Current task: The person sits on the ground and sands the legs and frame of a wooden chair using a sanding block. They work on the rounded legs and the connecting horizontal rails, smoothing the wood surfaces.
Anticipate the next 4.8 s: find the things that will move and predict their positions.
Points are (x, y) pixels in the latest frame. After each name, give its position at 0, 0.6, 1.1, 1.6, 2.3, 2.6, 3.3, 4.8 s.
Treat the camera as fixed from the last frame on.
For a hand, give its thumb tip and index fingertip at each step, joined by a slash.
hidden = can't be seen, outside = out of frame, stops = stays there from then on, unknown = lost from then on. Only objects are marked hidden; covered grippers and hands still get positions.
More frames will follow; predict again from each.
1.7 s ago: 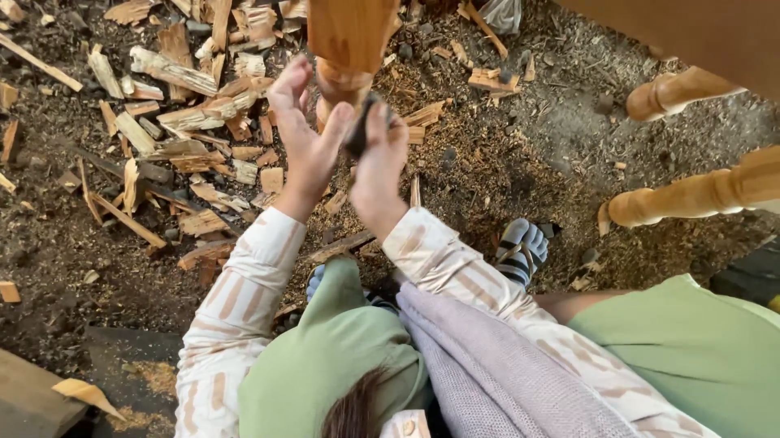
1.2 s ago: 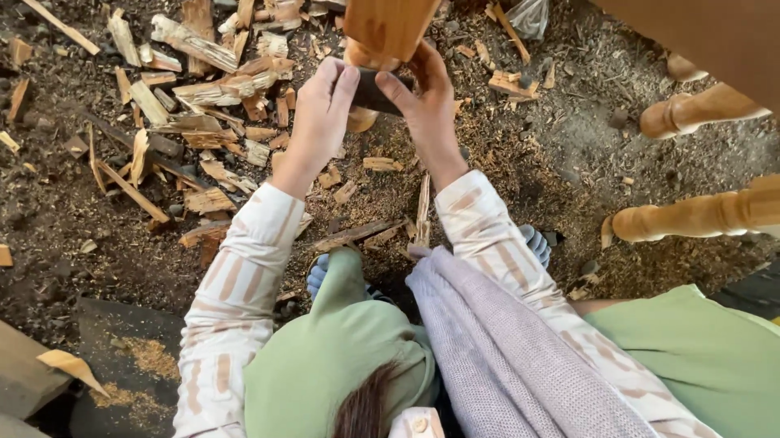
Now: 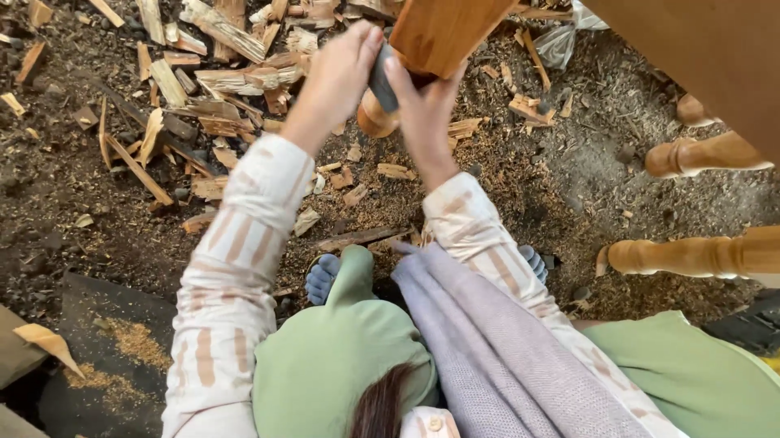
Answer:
folded dark sandpaper: (384, 79) (414, 89) (393, 95) (390, 82) (378, 92) (383, 75) (398, 25) (375, 84)
left hand: (378, 39)/(378, 69) (388, 73)/(387, 88) (385, 56)/(387, 74) (376, 44)/(385, 65) (364, 47)/(369, 72) (296, 12)/(305, 12) (401, 64)/(415, 27) (357, 96)/(342, 45)
right hand: (383, 65)/(439, 40) (407, 97)/(436, 58) (392, 85)/(443, 51) (403, 105)/(429, 50) (417, 88)/(458, 38) (477, 0)/outside (477, 2)/outside (387, 115)/(406, 90)

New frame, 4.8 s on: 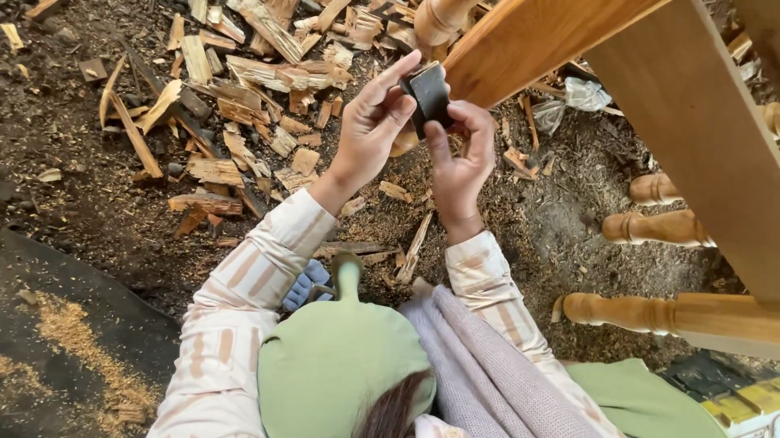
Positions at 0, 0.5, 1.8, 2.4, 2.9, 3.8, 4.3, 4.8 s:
folded dark sandpaper: (428, 100) (426, 99) (411, 117) (471, 74) (554, 27) (523, 27) (509, 48) (489, 68)
left hand: (412, 105)/(412, 60) (398, 94)/(390, 68) (391, 115)/(402, 93) (447, 88)/(467, 61) (546, 34)/outside (502, 31)/outside (495, 52)/(506, 19) (474, 59)/(489, 32)
right hand: (430, 129)/(448, 113) (455, 115)/(443, 120) (437, 125)/(441, 127) (496, 149)/(523, 113) outside outside outside unknown

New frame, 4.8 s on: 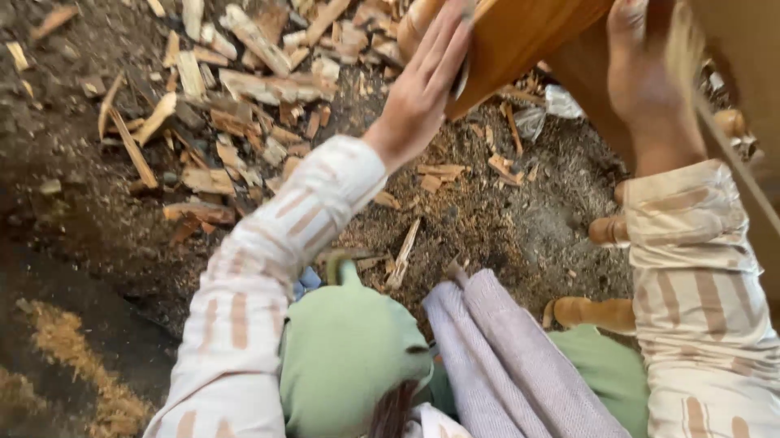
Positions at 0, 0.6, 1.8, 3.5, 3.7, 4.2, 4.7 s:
folded dark sandpaper: (461, 73) (418, 99) (417, 171) outside (451, 93) (513, 14) outside
left hand: (448, 64)/(457, 38) (429, 110)/(419, 80) (403, 175)/(424, 158) (561, 26)/outside (489, 104)/(456, 71) (562, 46)/outside outside

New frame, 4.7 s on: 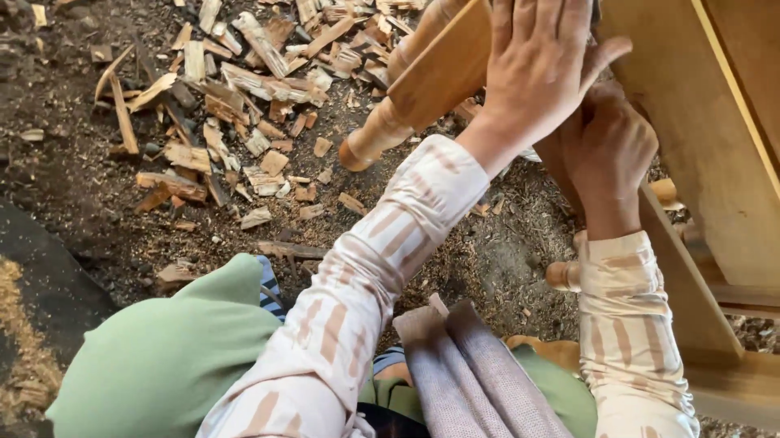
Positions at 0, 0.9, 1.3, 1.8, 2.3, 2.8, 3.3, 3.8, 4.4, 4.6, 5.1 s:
folded dark sandpaper: (573, 18) (425, 123) (533, 39) (529, 33) (477, 64) (419, 102) (412, 104) (423, 94) (436, 125) (454, 111) (433, 125)
left hand: (620, 49)/outside (446, 123)/(418, 100) (554, 63)/(514, 7) (574, 71)/(504, 7) (563, 99)/(489, 38) (495, 117)/(427, 75) (469, 117)/(394, 86) (479, 111)/(413, 73) (459, 132)/(435, 101) (477, 118)/(468, 88) (483, 140)/(442, 109)
right hand: (568, 90)/(584, 105) (564, 88)/(595, 99) (569, 88)/(597, 101) (587, 98)/(602, 92) (593, 99)/(604, 99) (562, 87)/(595, 98) (563, 90)/(598, 102) stops

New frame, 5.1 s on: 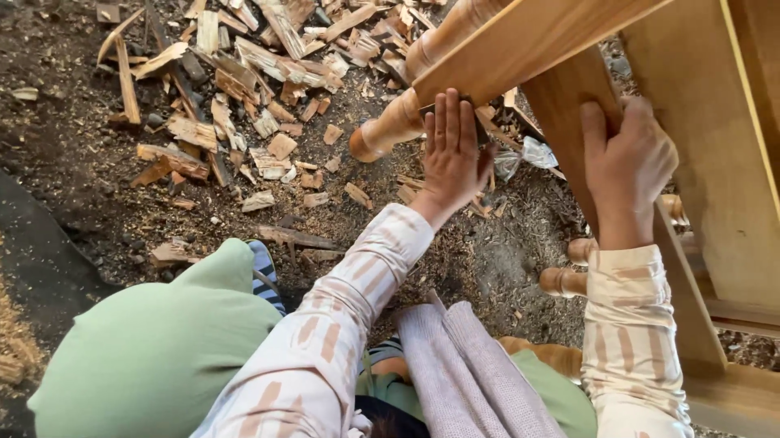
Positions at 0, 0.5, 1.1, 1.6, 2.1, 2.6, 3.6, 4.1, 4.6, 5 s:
folded dark sandpaper: (453, 119) (508, 77) (525, 43) (585, 12) (574, 31) (474, 112) (466, 96) (541, 9) outside (470, 79)
left hand: (500, 139)/(466, 103) (526, 94)/(533, 59) (576, 71)/(535, 6) (646, 70)/outside (622, 84)/(593, 17) (486, 124)/(488, 90) (459, 101)/(481, 52) (543, 35)/outside (585, 15)/outside (473, 87)/(469, 45)
right hand: (591, 99)/(617, 114) (603, 103)/(619, 115) (599, 101)/(621, 114) (606, 101)/(625, 114) (604, 101)/(618, 110) (577, 110)/(609, 122) (579, 106)/(608, 120) stops

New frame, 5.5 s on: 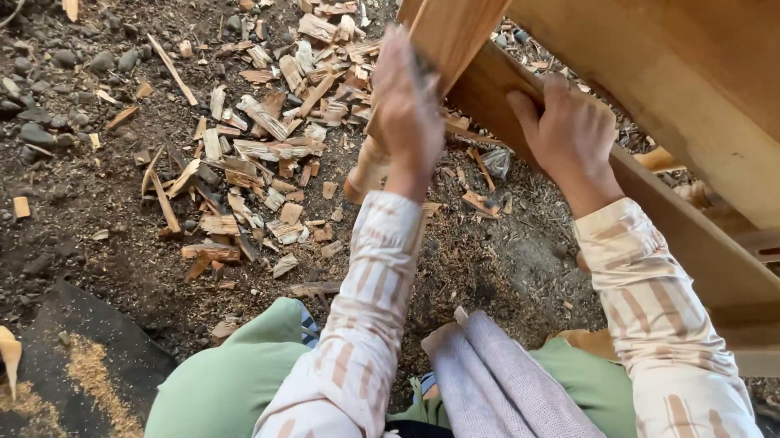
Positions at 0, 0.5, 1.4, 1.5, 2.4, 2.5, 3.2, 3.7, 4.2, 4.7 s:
folded dark sandpaper: (414, 67) (434, 54) (477, 27) (458, 37) (467, 38) (441, 81) (424, 115) (458, 42) (435, 66) (391, 146)
right hand: (511, 97)/(549, 96) (506, 95)/(549, 97) (448, 44)/(484, 4) (461, 23)/(506, 14) (476, 28)/(481, 33) (449, 88)/(456, 84) (437, 121)/(434, 120) (466, 49)/(475, 61) (442, 62)/(451, 60) (398, 149)/(405, 151)

